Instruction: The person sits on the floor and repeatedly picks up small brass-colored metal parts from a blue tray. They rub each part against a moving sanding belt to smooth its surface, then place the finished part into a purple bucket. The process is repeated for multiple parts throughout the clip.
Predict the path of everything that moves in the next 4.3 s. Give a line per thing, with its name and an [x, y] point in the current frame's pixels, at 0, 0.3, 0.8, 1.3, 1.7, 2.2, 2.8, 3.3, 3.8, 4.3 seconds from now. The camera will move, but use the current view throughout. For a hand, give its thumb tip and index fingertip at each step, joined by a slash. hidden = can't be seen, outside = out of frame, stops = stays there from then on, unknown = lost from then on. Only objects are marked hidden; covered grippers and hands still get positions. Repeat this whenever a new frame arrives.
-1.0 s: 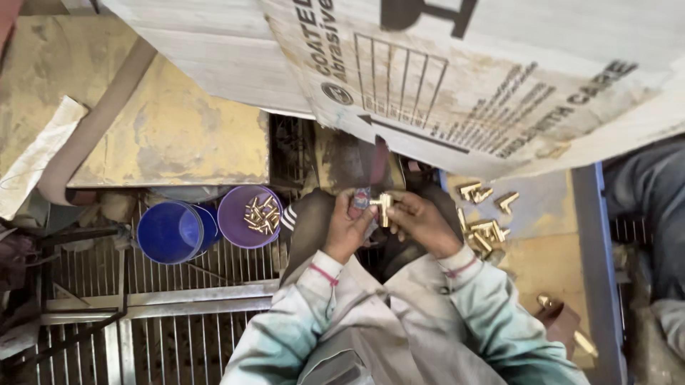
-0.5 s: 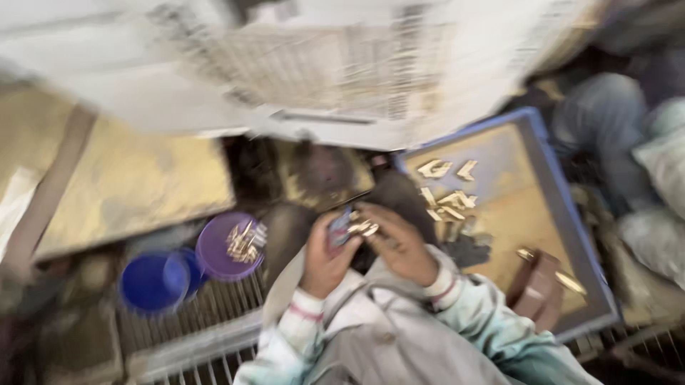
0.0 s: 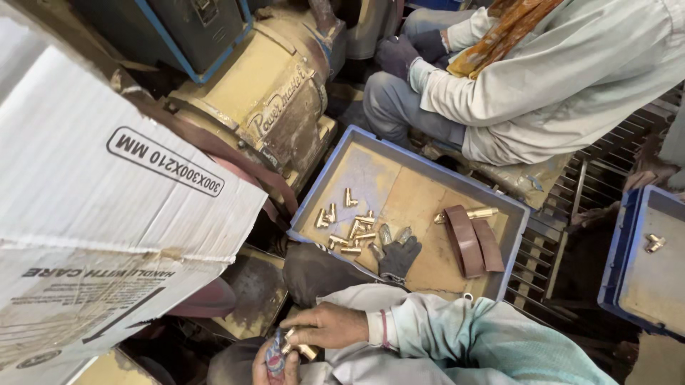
brass elbow fitting: [299, 345] [298, 325] [272, 307] [257, 296] [255, 286] [255, 280] [257, 281] [257, 296] [273, 336] [272, 370]
blue and red patterned rag: [276, 358] [279, 341] [260, 321] [246, 308] [245, 302] [249, 300] [245, 298] [242, 311] [260, 351] [275, 374]
left hand: [291, 351]/[275, 340] [288, 337]/[280, 327] [268, 321]/[256, 313] [253, 303]/[247, 297] [253, 295]/[247, 292] [255, 290]/[248, 289] [251, 290]/[247, 287] [248, 308]/[236, 301] [252, 362]/[243, 327] [272, 379]/[271, 349]
right hand: [294, 339]/[282, 327] [295, 315]/[285, 311] [285, 302]/[257, 304] [267, 292]/[246, 294] [263, 279]/[241, 280] [260, 277]/[247, 270] [252, 274]/[245, 267] [258, 284]/[256, 279] [281, 343]/[275, 331] [287, 378]/[270, 364]

